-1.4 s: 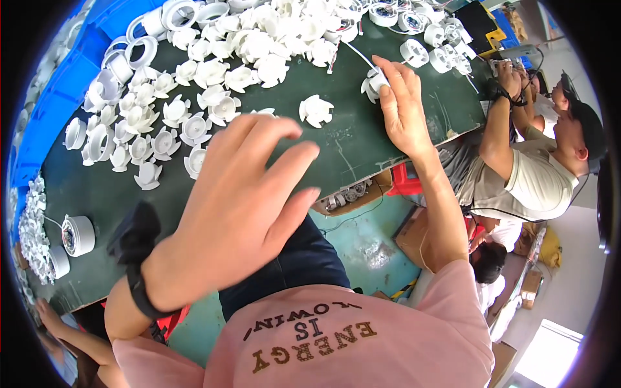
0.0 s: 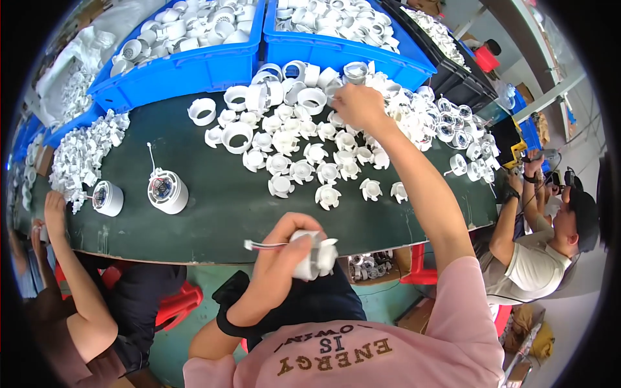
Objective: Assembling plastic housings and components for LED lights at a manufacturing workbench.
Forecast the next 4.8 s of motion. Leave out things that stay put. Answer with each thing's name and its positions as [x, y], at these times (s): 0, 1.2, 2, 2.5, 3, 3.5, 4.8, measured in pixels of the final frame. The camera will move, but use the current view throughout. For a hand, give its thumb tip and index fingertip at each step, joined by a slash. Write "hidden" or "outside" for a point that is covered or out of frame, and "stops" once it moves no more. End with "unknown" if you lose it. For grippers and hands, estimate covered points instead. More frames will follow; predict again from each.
round white wired module: [305, 254] [327, 248] [322, 225] [379, 219] [367, 219] [387, 202] [359, 246]
white plastic impeller: [327, 256] [313, 250] hidden hidden hidden hidden hidden
white plastic housing ring: hidden [349, 251] [339, 226] [378, 205] [356, 207] [370, 196] hidden
white vented housing cover: hidden hidden hidden hidden hidden [297, 126] [336, 242]
left hand: [297, 225]/[314, 226] [316, 231]/[324, 222] [324, 205]/[326, 191] [271, 61]/[267, 52] [218, 45]/[212, 45] [307, 142]/[310, 100] [342, 256]/[336, 212]
right hand: [331, 105]/[338, 103] [354, 259]/[350, 222] [340, 240]/[345, 197] [364, 226]/[389, 189] [346, 233]/[375, 194] [390, 213]/[380, 179] [345, 272]/[361, 221]

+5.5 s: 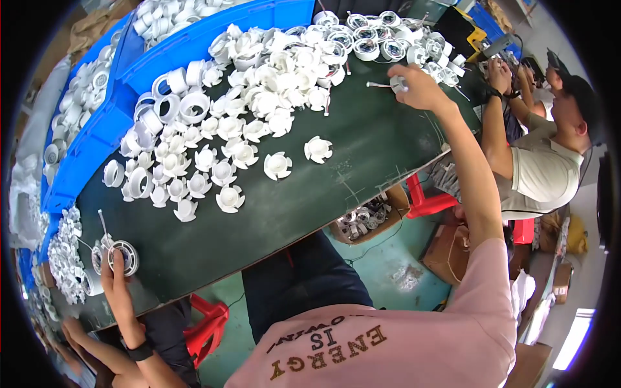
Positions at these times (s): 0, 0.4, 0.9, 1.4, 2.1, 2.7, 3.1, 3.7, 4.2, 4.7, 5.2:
round white wired module: [121, 259] [98, 247] stops
white vented housing cover: [127, 258] [108, 248] stops
round white wired module: [399, 84] [322, 139] [337, 132] [329, 140] [192, 270] [172, 275] [209, 266] [222, 282] [204, 254] [264, 196] [268, 188]
white plastic impeller: [318, 149] [318, 149] [318, 149] hidden hidden [227, 255] [243, 241] hidden hidden hidden hidden
white plastic housing ring: hidden hidden hidden hidden [204, 72] [215, 134] [251, 250] [255, 263] [229, 239] [271, 186] [264, 194]
left hand: [116, 247]/[122, 240] [124, 252]/[105, 237] [236, 261]/[222, 236] [260, 257]/[250, 226] [232, 271]/[208, 229] [175, 258]/[203, 233] [195, 236]/[222, 229] [218, 262]/[235, 241] [202, 230]/[217, 218] [109, 92]/[102, 89] [102, 86]/[96, 85]
right hand: [408, 91]/[394, 70] [330, 148]/[344, 134] [354, 135]/[343, 103] [345, 151]/[331, 120] [206, 83]/[195, 70] [217, 123]/[204, 116] [263, 273]/[242, 234] [262, 289]/[242, 235] [248, 266]/[231, 201] [269, 219]/[275, 163] [275, 224]/[277, 169]

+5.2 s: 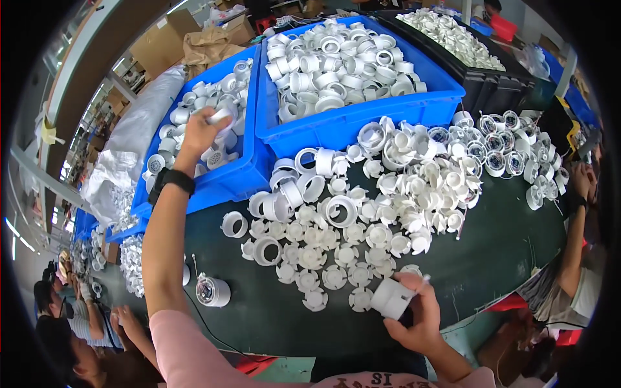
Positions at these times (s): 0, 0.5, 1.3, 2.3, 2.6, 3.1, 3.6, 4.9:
round white wired module: [401, 304] [383, 341] [380, 367] [207, 302] [198, 283] [208, 289] stops
white vented housing cover: [220, 118] [355, 366] [367, 382] [224, 307] [214, 291] [214, 307] stops
round white wired module: hidden hidden hidden [518, 191] [518, 191] [501, 213] [496, 254] [441, 269]
left hand: [232, 125]/[223, 120] [346, 366]/[375, 302] [364, 376]/[359, 340] [197, 298]/[200, 292] [190, 279]/[195, 277] [333, 317]/[335, 299] [408, 308]/[423, 282] [403, 321]/[407, 301]
right hand: [386, 321]/[405, 280] [384, 366]/[382, 319] outside/[384, 348] [503, 152]/[510, 137] [479, 175]/[490, 152] [493, 232]/[505, 213] [488, 283]/[499, 253] [422, 295]/[429, 265]

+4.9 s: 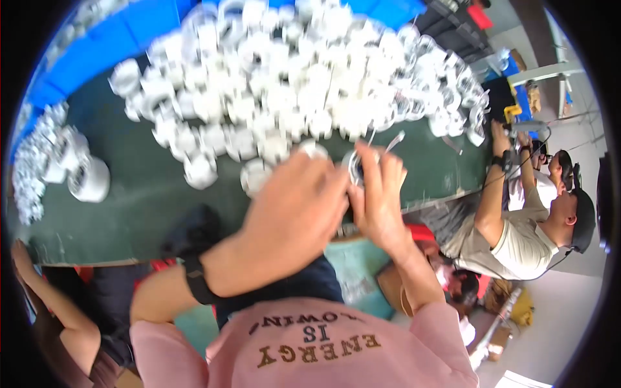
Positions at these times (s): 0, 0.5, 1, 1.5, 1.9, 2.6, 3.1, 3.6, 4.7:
round white wired module: [361, 167] [219, 180] [244, 240] [237, 214] [245, 216] [252, 240] [278, 256] [224, 182] [337, 229]
white plastic impeller: hidden hidden [249, 251] [255, 204] [262, 217] [281, 240] hidden hidden hidden
white plastic housing ring: hidden hidden [332, 22] [316, 70] [282, 209] [304, 230] [314, 254] [245, 171] [330, 199]
left hand: [337, 203]/[345, 173] [247, 212]/[223, 151] [209, 215]/[251, 209] [213, 202]/[241, 173] [227, 197]/[250, 184] [258, 242]/[261, 196] [293, 262]/[281, 208] [219, 155]/[233, 135] outside
right hand: [349, 182]/[363, 143] [303, 144]/[299, 77] [338, 39]/[327, 11] [318, 73]/[325, 49] [272, 221]/[276, 175] [298, 237]/[300, 192] [331, 261]/[290, 183] [268, 233]/[286, 152] [315, 228]/[334, 170]

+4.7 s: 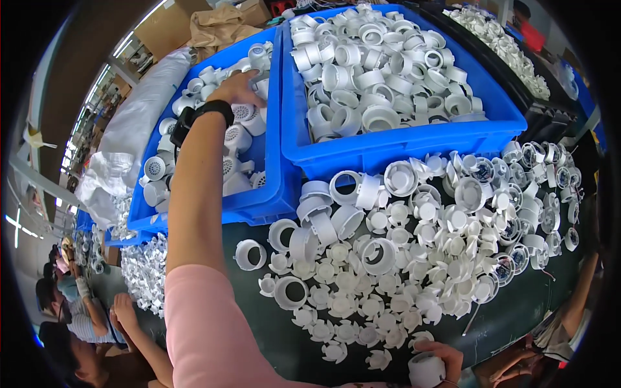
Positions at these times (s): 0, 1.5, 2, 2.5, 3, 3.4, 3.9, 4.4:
round white wired module: [428, 377] outside outside outside [215, 328] [221, 346] stops
white vented housing cover: hidden outside outside [352, 373] [225, 326] [230, 343] stops
round white wired module: [501, 287] [501, 287] [501, 287] [501, 287] [505, 270] [462, 309] [498, 312] [487, 308]
left hand: [259, 105]/[253, 69] outside/[382, 386] outside outside/[362, 362] [208, 324]/[207, 306] [355, 372]/[360, 360] [451, 309]/[457, 294] [447, 288]/[445, 284]
right hand: [410, 383]/[433, 346] outside outside outside [499, 280]/[508, 256] [455, 319]/[463, 302] [503, 319]/[508, 290] [483, 315]/[492, 292]

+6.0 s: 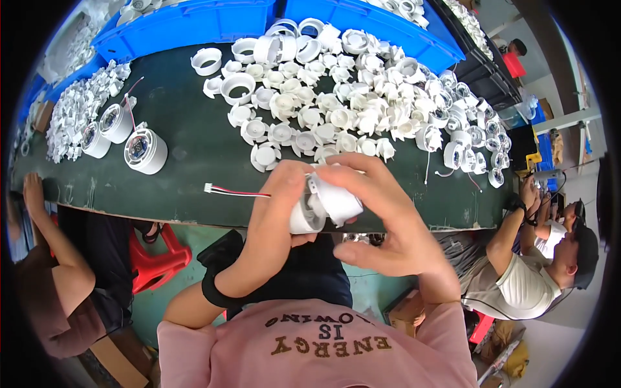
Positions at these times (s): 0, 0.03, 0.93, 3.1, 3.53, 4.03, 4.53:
round white wired module: [306, 209] [311, 212] [348, 230] [362, 209] [387, 215] [374, 234] [360, 228]
white plastic housing ring: [338, 197] [343, 202] [361, 234] [357, 192] [351, 207] hidden hidden
white vented housing cover: hidden hidden hidden outside [319, 219] [337, 226] [330, 214]
left hand: [292, 164]/[324, 182] [300, 167]/[326, 183] [338, 202]/[346, 204] outside [319, 249]/[336, 192] [335, 237]/[333, 186] [326, 232]/[317, 185]
right hand: [355, 228]/[325, 178] [352, 233]/[331, 185] [346, 260]/[362, 225] [326, 222]/[369, 175] [360, 251]/[375, 182] [354, 262]/[370, 204] [332, 257]/[363, 202]

